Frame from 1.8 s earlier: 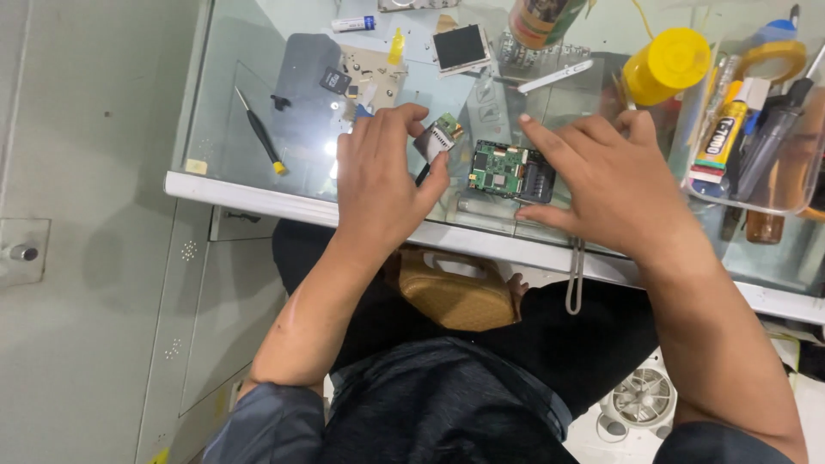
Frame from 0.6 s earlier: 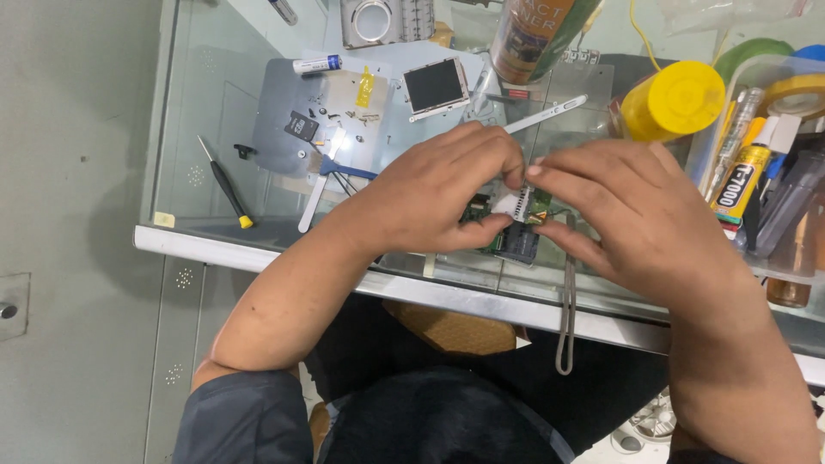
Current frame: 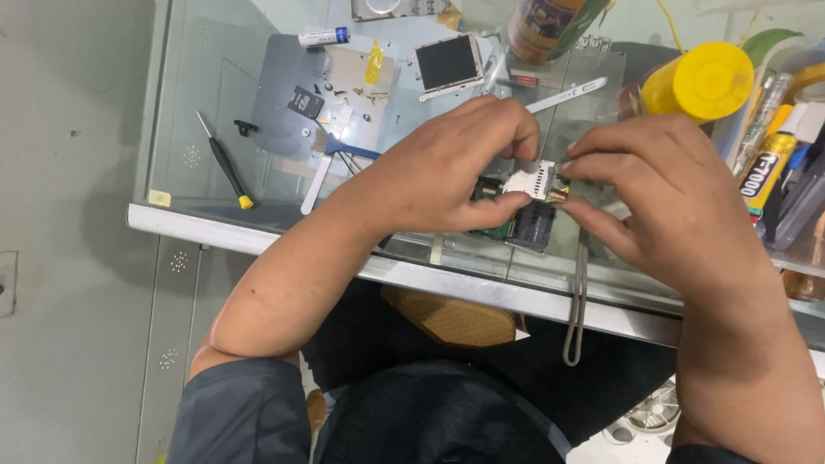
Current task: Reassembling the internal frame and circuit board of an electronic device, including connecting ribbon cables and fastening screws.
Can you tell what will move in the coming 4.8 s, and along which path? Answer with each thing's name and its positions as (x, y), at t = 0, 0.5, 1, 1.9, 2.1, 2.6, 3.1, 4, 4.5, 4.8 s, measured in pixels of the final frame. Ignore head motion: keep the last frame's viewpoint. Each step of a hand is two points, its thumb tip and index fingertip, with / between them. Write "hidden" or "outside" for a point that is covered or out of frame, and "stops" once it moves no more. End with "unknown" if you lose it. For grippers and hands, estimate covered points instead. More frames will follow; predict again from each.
small green circuit board with card slot: (538, 182) (541, 198) (541, 195) (537, 185) (533, 170) (535, 180) (537, 180) (554, 176) (605, 173) (554, 217)
left hand: (525, 196)/(524, 161) (524, 216)/(521, 173) (526, 211)/(521, 171) (510, 189)/(529, 168) (506, 163)/(535, 164) (503, 160)/(546, 180) (539, 157)/(547, 174) (522, 190)/(511, 172) (574, 187)/(561, 168) (469, 164)/(466, 161)
right hand: (557, 199)/(573, 164) (566, 213)/(578, 196) (562, 209)/(570, 190) (614, 176)/(578, 167) (589, 183)/(579, 162) (617, 180)/(603, 164) (591, 187)/(586, 166) (554, 241)/(588, 145) (566, 217)/(619, 126) (547, 247)/(552, 183)

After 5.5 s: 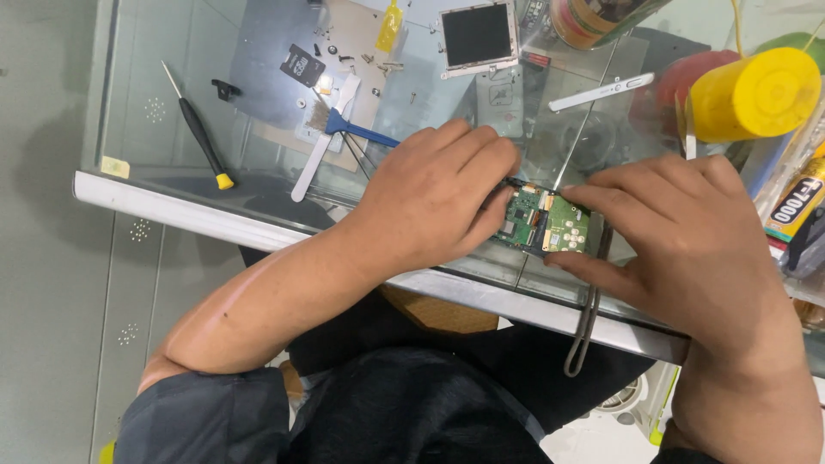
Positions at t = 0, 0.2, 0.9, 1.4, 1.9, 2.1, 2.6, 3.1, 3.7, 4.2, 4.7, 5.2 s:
left hand: (507, 186)/(500, 171) (508, 185)/(502, 170) (508, 185)/(506, 167) (504, 183)/(505, 170) (506, 184)/(508, 170) (506, 190)/(507, 171) (509, 197)/(508, 180) (510, 198)/(505, 183) (509, 198)/(505, 181) (509, 193)/(507, 179) (517, 195)/(512, 189) (519, 216)/(512, 199)
right hand: (546, 252)/(573, 192) (543, 251)/(574, 193) (539, 254)/(580, 194) (538, 258)/(579, 196) (534, 257)/(574, 195) (530, 254)/(569, 198) (535, 263)/(558, 197) (528, 257)/(556, 198) (529, 269)/(556, 198) (576, 239)/(570, 202) (580, 249)/(558, 234) (565, 254)/(557, 243)

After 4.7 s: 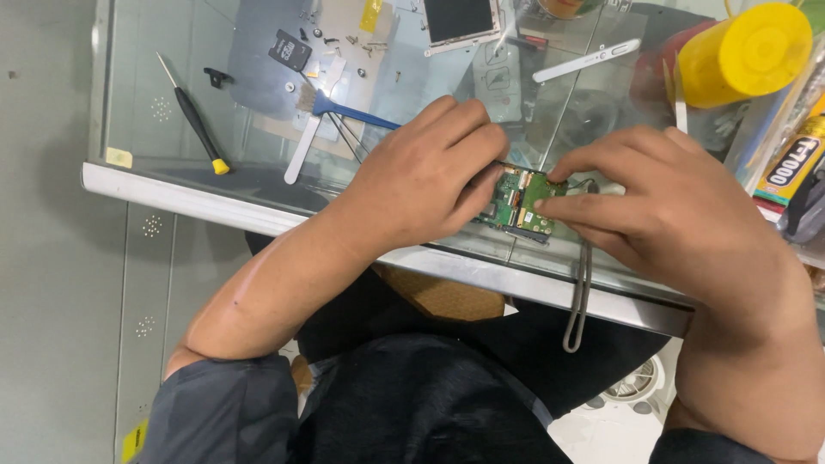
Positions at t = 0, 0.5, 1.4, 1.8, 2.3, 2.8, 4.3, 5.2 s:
open camera body with mainboard and strap: (508, 198) (507, 200) (498, 193) (504, 187) (505, 186) (496, 183) (510, 184) (510, 184)
left hand: (497, 165)/(491, 159) (502, 187)/(493, 170) (468, 213)/(473, 217) (491, 227)/(518, 209) (502, 215)/(515, 208) (525, 234)/(529, 226) (202, 145)/(186, 127) (199, 128)/(149, 78)
right hand: (567, 220)/(543, 205) (552, 227)/(544, 215) (535, 256)/(540, 214) (551, 243)/(542, 215) (584, 217)/(551, 198) (601, 216)/(542, 209) (539, 241)/(550, 189) (546, 235)/(562, 186)

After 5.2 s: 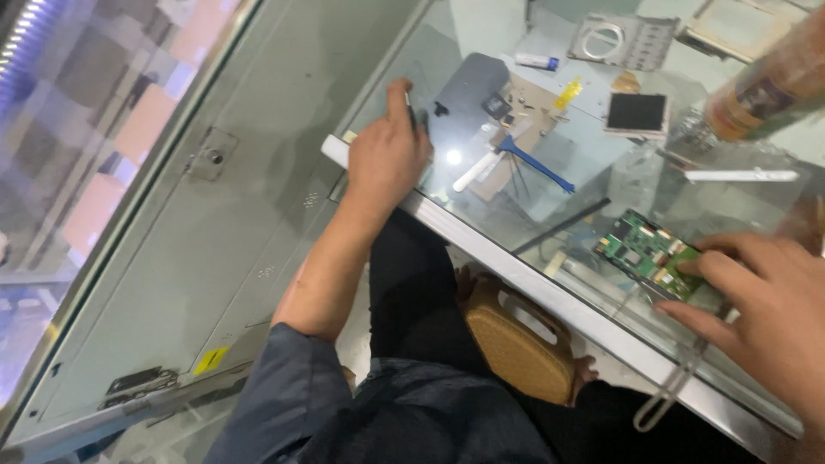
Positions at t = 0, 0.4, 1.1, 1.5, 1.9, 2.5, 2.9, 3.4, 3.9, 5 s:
black screwdriver with yellow cap: (411, 119) (471, 173) (421, 123) (446, 138) (466, 147) (457, 115) (529, 173) (645, 271) (643, 277) (617, 280)
left hand: (417, 132)/(407, 92) (502, 181)/(499, 166) (441, 118)/(457, 112) (460, 137)/(471, 131) (468, 147)/(486, 142) (461, 119)/(481, 107) (570, 164)/(577, 151) (677, 271)/(673, 274) (664, 249)/(677, 277) (642, 283)/(648, 284)
right hand: (662, 311)/(692, 270) (666, 315)/(693, 278) (662, 320)/(680, 273) (670, 317)/(686, 271) (666, 317)/(680, 267) (668, 315)/(680, 272) (674, 318)/(682, 270) (672, 322)/(680, 277) (673, 321)/(678, 273) (716, 318)/(682, 290)

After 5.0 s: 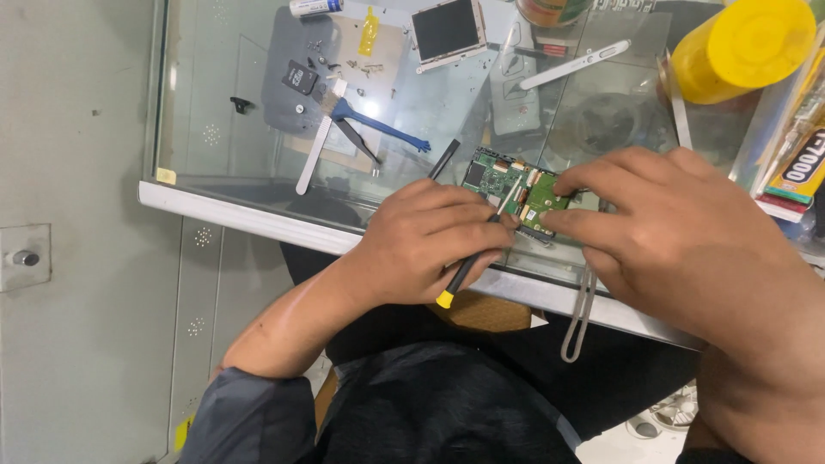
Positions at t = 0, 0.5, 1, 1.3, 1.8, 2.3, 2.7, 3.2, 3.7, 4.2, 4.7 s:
black screwdriver with yellow cap: (480, 245) (479, 240) (493, 247) (493, 244) (518, 242) (514, 221) (413, 178) (321, 186) (356, 170) (328, 156) (328, 156)
black curved tweezers: (357, 142) (357, 142) (357, 142) (357, 142) (357, 142) (357, 142) (357, 142) (357, 142) (365, 147) (375, 154) (474, 229)
left hand: (499, 244)/(507, 240) (497, 214)/(524, 212) (520, 224)/(518, 221) (512, 223)/(515, 222) (520, 240)/(521, 215) (513, 223)/(519, 210) (432, 169)/(455, 154) (302, 187)/(320, 185) (350, 123)/(363, 146) (387, 172)/(380, 160) (485, 237)/(482, 227)
right hand: (593, 238)/(554, 222) (599, 245)/(552, 220) (597, 246)/(554, 220) (598, 247)/(555, 222) (592, 249)/(565, 234) (600, 253)/(551, 223) (593, 248)/(549, 225) (596, 222)/(553, 217) (592, 233)/(551, 219) (590, 239)/(555, 220) (587, 242)/(550, 220)

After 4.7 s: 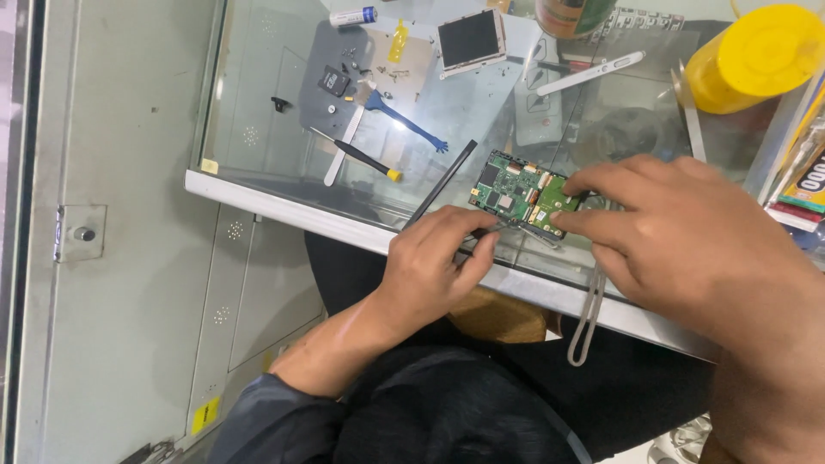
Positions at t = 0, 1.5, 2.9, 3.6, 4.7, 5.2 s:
small green circuit board with card slot: (554, 205) (536, 220) (517, 237) stops
black curved tweezers: (487, 229) (488, 169) (543, 146) (589, 159) (592, 176) (590, 171)
left hand: (494, 232)/(491, 223) (485, 172)/(487, 161) (533, 147)/(542, 145) (566, 170)/(578, 162) (564, 188)/(579, 174) (560, 183)/(573, 171)
right hand: (596, 245)/(561, 223) (582, 263)/(552, 240) (581, 177)/(609, 140) (603, 161)/(628, 156) (607, 177)/(631, 170) (606, 175)/(629, 166)

